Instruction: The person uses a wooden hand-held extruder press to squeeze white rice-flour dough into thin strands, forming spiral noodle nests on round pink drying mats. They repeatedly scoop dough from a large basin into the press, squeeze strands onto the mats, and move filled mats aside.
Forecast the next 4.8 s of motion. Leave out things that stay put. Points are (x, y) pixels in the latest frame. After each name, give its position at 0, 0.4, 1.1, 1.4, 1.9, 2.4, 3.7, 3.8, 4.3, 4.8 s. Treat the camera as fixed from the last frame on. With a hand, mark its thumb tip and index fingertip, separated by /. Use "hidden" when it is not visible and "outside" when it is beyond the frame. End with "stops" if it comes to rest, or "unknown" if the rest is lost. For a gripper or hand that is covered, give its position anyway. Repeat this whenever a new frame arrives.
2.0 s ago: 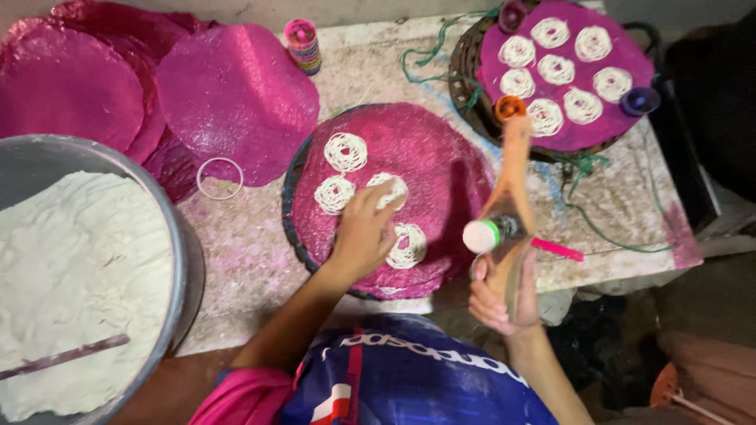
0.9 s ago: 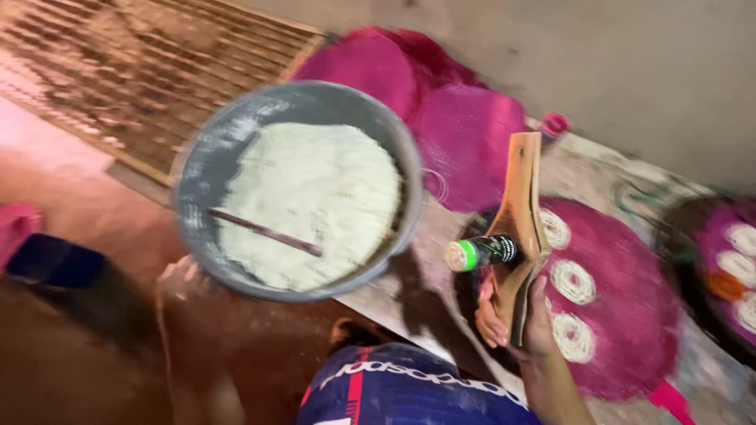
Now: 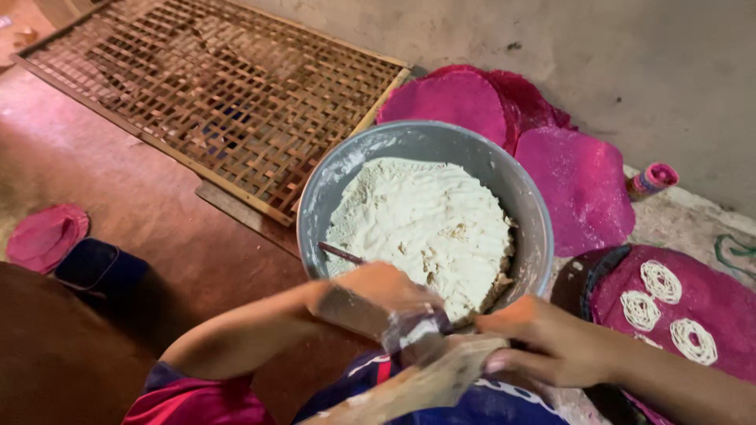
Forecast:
wooden press body with can barrel: (428, 352) (397, 279) (358, 239) (317, 254) (188, 203) (157, 165) outside outside outside (80, 131)
wooden plunger with white piston: (443, 375) (474, 269) (385, 183) (340, 190) (244, 159) (220, 141) (101, 13) (101, 23) (134, 92) (177, 120)
left hand: (407, 324)/(419, 308) (371, 295)/(390, 296) (381, 240)/(357, 206) (330, 249)/(319, 227) (207, 207)/(191, 169) (168, 181)/(182, 177) outside outside (21, 107)/(26, 114) (102, 130)/(107, 133)
right hand: (492, 367)/(492, 351) (546, 256)/(519, 235) (471, 236)/(465, 223) (426, 246)/(412, 230) (322, 189)/(313, 170) (304, 116)/(300, 92) outside outside/(91, 0) (132, 91)/(138, 91) (176, 132)/(180, 124)

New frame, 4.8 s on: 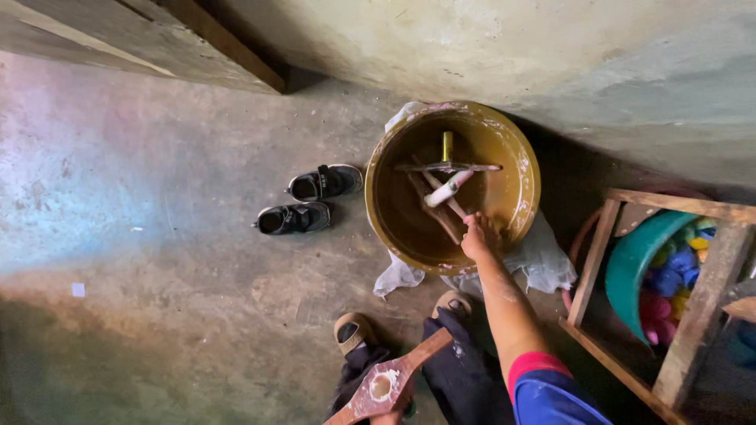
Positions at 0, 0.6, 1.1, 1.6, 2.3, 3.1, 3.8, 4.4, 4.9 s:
wooden press body with can barrel: (382, 387) outside hidden hidden hidden hidden hidden hidden hidden
wooden plunger with white piston: (439, 196) (483, 243) hidden hidden hidden hidden hidden hidden hidden
wooden plunger with pink-stained piston: (458, 181) (554, 333) hidden hidden hidden outside hidden hidden hidden
left hand: (415, 362)/(412, 349) outside/(406, 389) unknown
right hand: (459, 230)/(462, 211) (550, 368)/(551, 341) unknown

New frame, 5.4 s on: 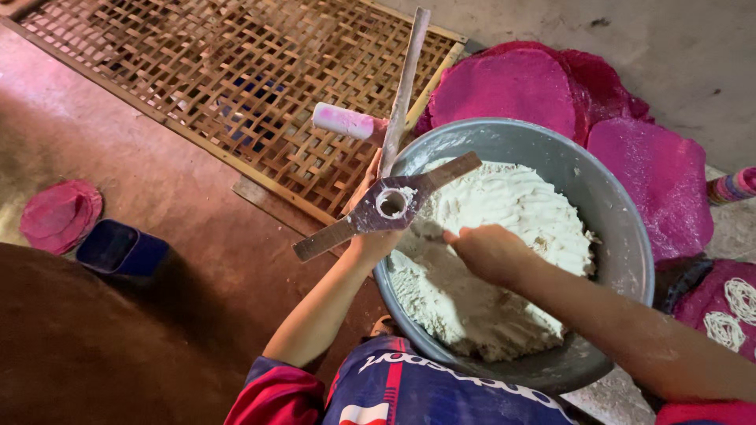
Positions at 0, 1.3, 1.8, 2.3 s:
wooden press body with can barrel: (391, 204) (473, 238) (464, 226) (417, 195)
wooden plunger with pink-stained piston: (378, 129) (518, 180) (511, 159) (438, 128)
thin dark dough spatula: (435, 237) (539, 269) (534, 245) (551, 237)
left hand: (414, 199)/(393, 168) (479, 261)/(487, 194) (471, 228)/(485, 180) (441, 214)/(435, 166)
right hand: (457, 246)/(458, 245) (561, 282)/(545, 259) (591, 274)/(554, 245) (616, 277)/(585, 235)

